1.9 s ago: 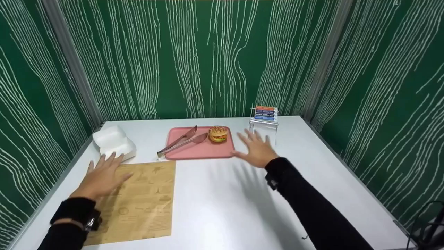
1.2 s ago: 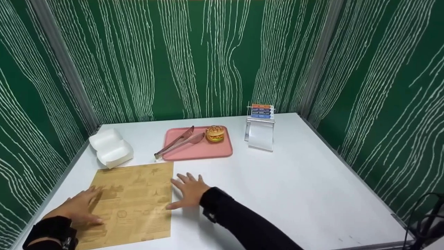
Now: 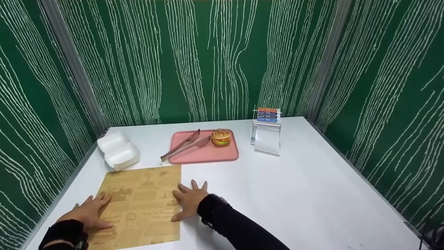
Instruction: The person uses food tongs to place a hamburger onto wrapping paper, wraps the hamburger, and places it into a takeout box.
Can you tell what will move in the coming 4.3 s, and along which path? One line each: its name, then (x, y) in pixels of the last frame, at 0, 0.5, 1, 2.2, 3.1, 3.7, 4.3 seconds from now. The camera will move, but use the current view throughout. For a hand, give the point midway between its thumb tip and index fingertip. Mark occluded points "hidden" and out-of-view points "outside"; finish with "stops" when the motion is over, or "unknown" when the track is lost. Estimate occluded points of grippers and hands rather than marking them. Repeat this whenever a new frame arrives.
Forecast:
brown printed wrapping paper: (137, 204) (144, 206) (162, 203) (192, 199) (206, 198) stops
left hand: (122, 209) (129, 208) (147, 204) (178, 200) (192, 198) stops
right hand: (181, 204) (189, 204) (205, 202) (236, 200) (251, 198) (246, 194) (244, 195)

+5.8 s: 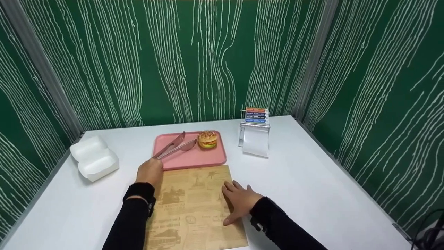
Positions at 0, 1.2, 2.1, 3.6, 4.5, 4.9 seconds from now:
metal food tongs: (172, 149) (172, 149) (171, 150) (189, 150) (193, 152) (196, 154)
left hand: (167, 168) (162, 161) (158, 162) (186, 170) (188, 171) (193, 172)

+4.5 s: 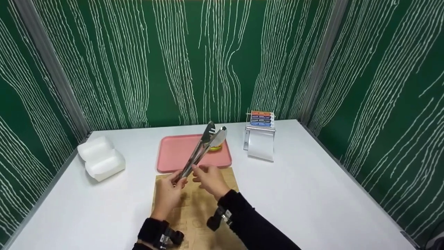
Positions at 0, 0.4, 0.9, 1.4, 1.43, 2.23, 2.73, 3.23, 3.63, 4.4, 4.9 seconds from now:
metal food tongs: (199, 154) (202, 156) (207, 157) (207, 158) (207, 157) (216, 147) (221, 153) (223, 153) (230, 148) (226, 149) (226, 149)
left hand: (193, 173) (199, 175) (205, 177) (205, 177) (206, 177) (182, 164) (180, 168) (179, 170) (179, 170) (176, 174) (177, 176)
right hand: (203, 166) (200, 167) (202, 166) (207, 161) (207, 161) (223, 162) (230, 165) (235, 162) (241, 156) (238, 155) (240, 159)

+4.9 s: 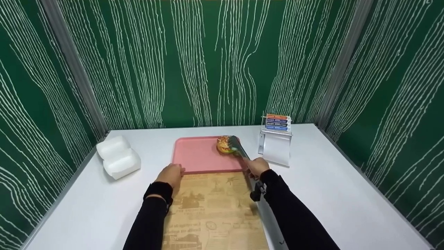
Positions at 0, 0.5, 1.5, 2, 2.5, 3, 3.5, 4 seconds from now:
metal food tongs: (241, 153) (242, 154) (242, 153) (237, 172) (236, 194) (239, 199) stops
sesame bun hamburger: (225, 145) (227, 146) (217, 144) (209, 168) (206, 196) (208, 203) (206, 205) (206, 207)
right hand: (255, 163) (255, 164) (260, 164) (261, 185) (262, 203) (265, 208) (264, 210) (266, 212)

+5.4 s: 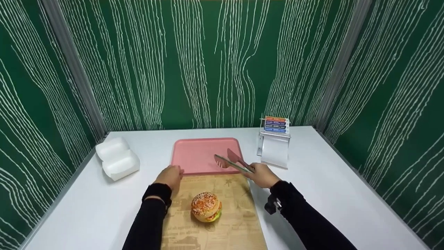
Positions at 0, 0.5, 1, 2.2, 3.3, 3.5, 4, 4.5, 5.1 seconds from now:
brown printed wrapping paper: (212, 213) (212, 213) (212, 213) (212, 213) (212, 213) (212, 214) (207, 216) (203, 218) (201, 219)
metal food tongs: (236, 164) (234, 160) (231, 155) (222, 152) stops
left hand: (190, 178) (190, 177) (190, 177) (189, 179) (186, 196) (192, 196) (186, 200) (176, 187) (182, 183)
right hand: (254, 173) (259, 167) (259, 161) (250, 161) (247, 197) (246, 205) (244, 211) unknown

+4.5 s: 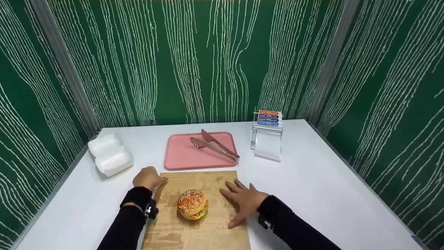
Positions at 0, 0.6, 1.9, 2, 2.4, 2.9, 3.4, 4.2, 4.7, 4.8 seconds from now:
brown printed wrapping paper: (198, 211) (196, 212) (191, 205) stops
sesame bun hamburger: (193, 205) (193, 205) (193, 205) (193, 205) (193, 205) (193, 205) (193, 205) (190, 197) stops
left hand: (171, 181) (176, 177) (192, 170) (191, 171) (191, 174) (201, 195) (202, 194) (199, 191) (201, 189) (201, 188)

